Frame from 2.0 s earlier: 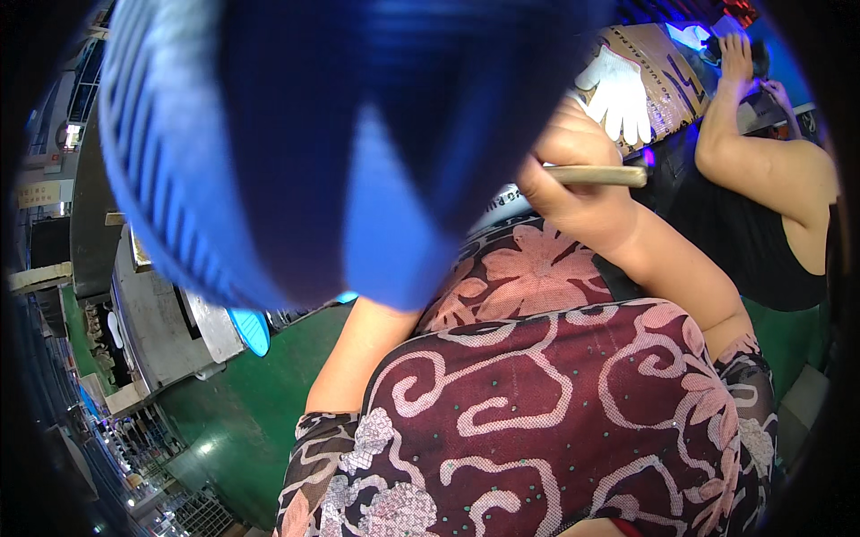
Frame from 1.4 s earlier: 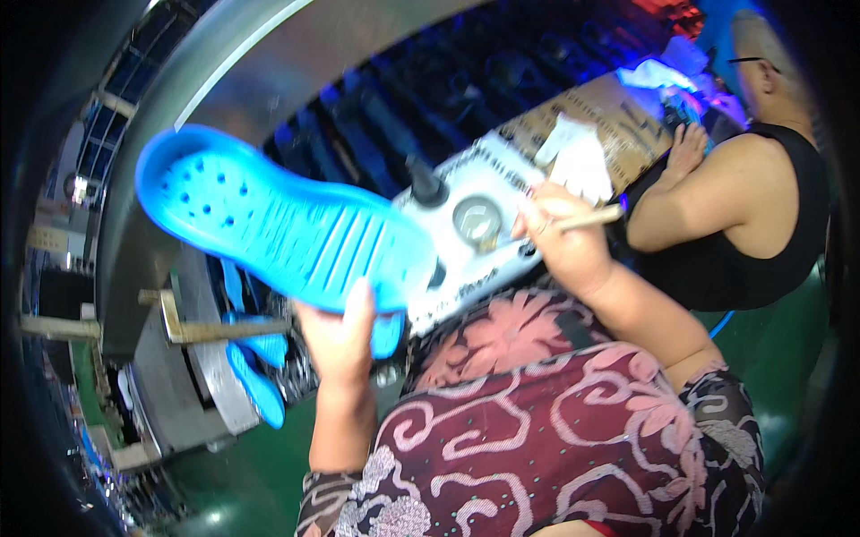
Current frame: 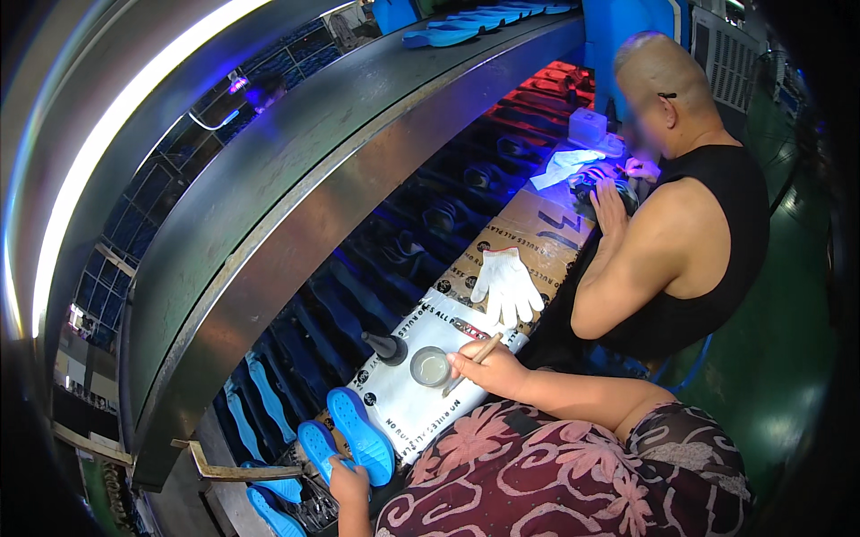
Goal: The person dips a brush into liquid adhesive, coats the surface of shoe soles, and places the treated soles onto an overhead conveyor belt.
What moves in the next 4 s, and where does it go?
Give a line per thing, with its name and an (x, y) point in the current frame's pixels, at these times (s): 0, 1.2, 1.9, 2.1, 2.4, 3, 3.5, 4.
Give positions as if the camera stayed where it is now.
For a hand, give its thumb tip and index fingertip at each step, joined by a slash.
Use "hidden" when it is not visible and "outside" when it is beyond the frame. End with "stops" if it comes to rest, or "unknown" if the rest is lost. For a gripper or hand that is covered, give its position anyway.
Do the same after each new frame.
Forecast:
wooden-handled glue brush: (472, 365) (240, 183) (234, 183) (239, 182) (243, 175) (404, 374) (461, 346) (446, 349)
left hand: (356, 469)/(343, 462) (234, 172)/(244, 182) (228, 173)/(237, 188) (233, 173)/(243, 185) (240, 163)/(250, 177) (397, 366)/(417, 353) (363, 469)/(351, 462) (365, 459)/(354, 457)
right hand: (451, 359)/(457, 373) (491, 33)/(506, 14) (483, 22)/(497, 25) (503, 3)/(514, 9) (451, 31)/(467, 51) (401, 404)/(377, 359) (447, 336)/(444, 350) (431, 356)/(438, 358)

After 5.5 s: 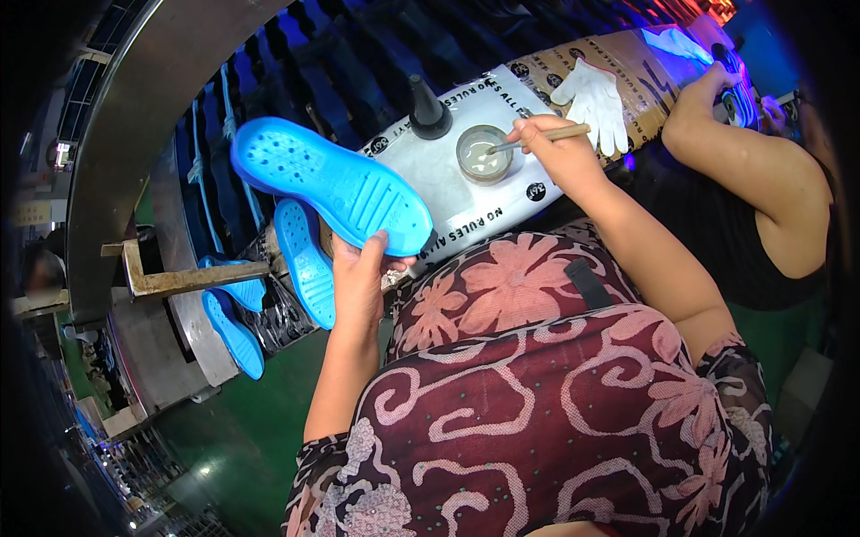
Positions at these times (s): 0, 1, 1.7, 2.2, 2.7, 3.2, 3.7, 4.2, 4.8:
wooden-handled glue brush: (540, 137) (518, 201) (525, 205) (522, 206) (517, 209) (598, 169) (632, 173) (607, 175) (587, 167)
blue shoe sole: (332, 185) (298, 148) (312, 143) (286, 160) (271, 196) (240, 128) hidden hidden hidden
blue shoe sole: (305, 263) (305, 263) (305, 263) (305, 263) (305, 263) (305, 263) (305, 263) (305, 263) (310, 232)
left hand: (378, 225)/(364, 205) (409, 219)/(380, 197) (412, 224)/(379, 197) (418, 221)/(392, 196) (418, 225)/(404, 204) (379, 210)/(323, 162) unknown
right hand: (528, 117)/(519, 133) (478, 201)/(490, 202) (478, 211)/(494, 208) (472, 207)/(485, 206) (473, 205)/(491, 207) (558, 145)/(557, 169) (611, 148)/(604, 168) (593, 154)/(582, 172) (574, 142)/(563, 166)

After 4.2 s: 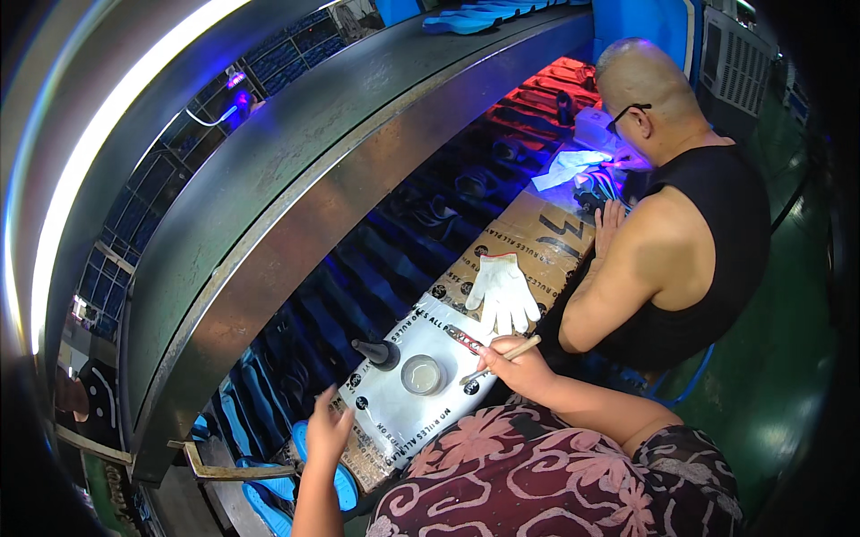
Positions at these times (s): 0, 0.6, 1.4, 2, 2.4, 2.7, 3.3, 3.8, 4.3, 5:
wooden-handled glue brush: (501, 360) (481, 364) (434, 416) (435, 418) (438, 415) (439, 418) (432, 426) (439, 417) (445, 401) (509, 353)
blue shoe sole: (331, 473) (318, 444) (309, 399) (315, 399) (313, 401) (308, 403) (304, 406) (303, 406) (317, 403) (419, 175)
left hand: (353, 413)/(333, 390) (337, 469)/(333, 464) (367, 432)/(348, 421) (372, 433)/(351, 421) (374, 435)/(351, 419) (374, 435)/(350, 419) (376, 433)/(350, 420) (371, 432)/(344, 416) (373, 431)/(345, 413) (394, 199)/(414, 186)
right hand: (482, 352)/(483, 365) (465, 351)/(467, 368) (406, 418)/(422, 419) (408, 420)/(421, 419) (411, 420)/(422, 417) (412, 423)/(425, 418) (406, 425)/(421, 424) (411, 416)/(425, 417) (418, 401)/(434, 403) (489, 344)/(493, 361)

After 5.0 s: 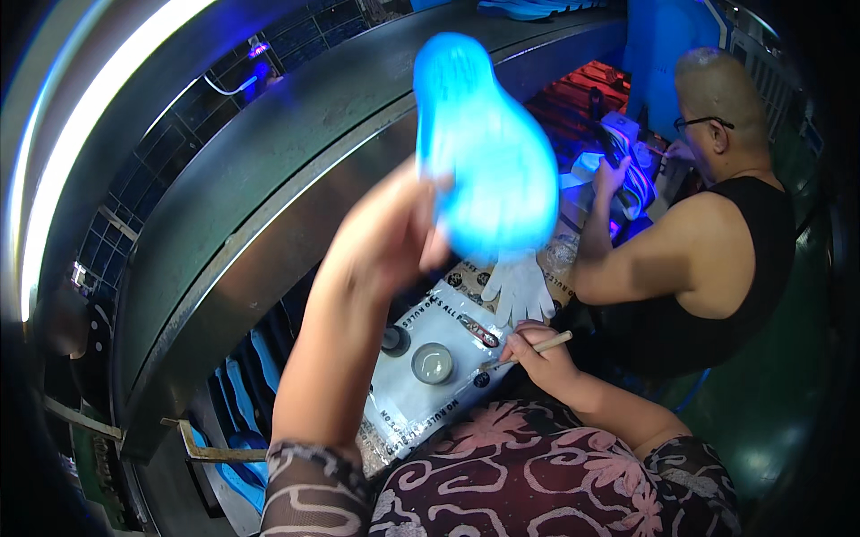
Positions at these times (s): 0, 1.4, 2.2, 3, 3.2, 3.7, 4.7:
wooden-handled glue brush: (528, 350) (471, 365) (462, 378) (460, 375) (461, 376) (466, 374) (478, 367)
stack of blue shoe soles: (249, 450) (270, 464) (290, 486) (288, 487) (275, 482) (285, 487) (349, 426)
left hand: (440, 180)/(454, 170) (294, 482)/(295, 480) (312, 511)/(317, 505) (296, 519)/(308, 508) (287, 523)/(301, 505) (318, 523)/(314, 515) (329, 512)/(342, 510)
right hand: (509, 339)/(510, 358) (456, 347)/(464, 367) (445, 366)/(457, 383) (444, 361)/(456, 378) (444, 361)/(456, 378) (449, 359)/(461, 376) (462, 350)/(471, 368)

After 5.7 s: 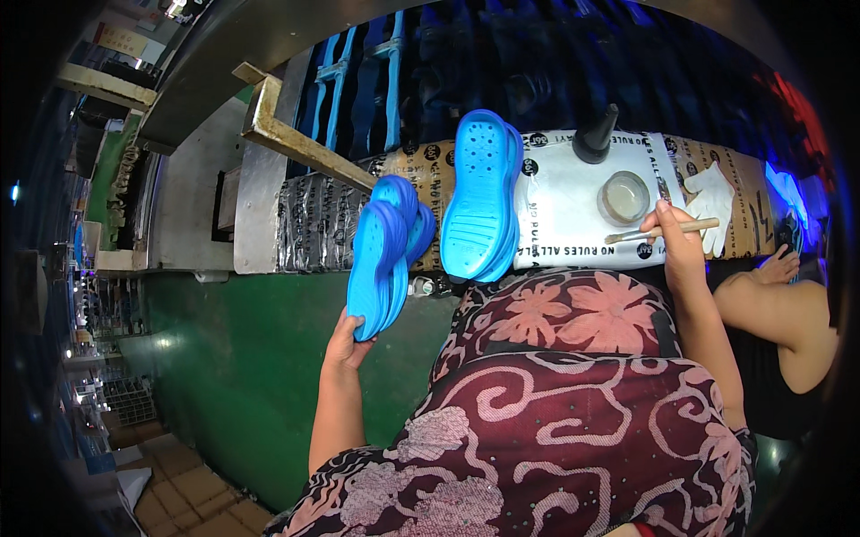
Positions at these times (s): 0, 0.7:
wooden-handled glue brush: (662, 231) (689, 241)
stack of blue shoe soles: (384, 259) (418, 185)
left hand: (361, 320)/(361, 298) (410, 234)/(382, 206)
right hand: (660, 205)/(648, 229) (691, 215)/(673, 232)

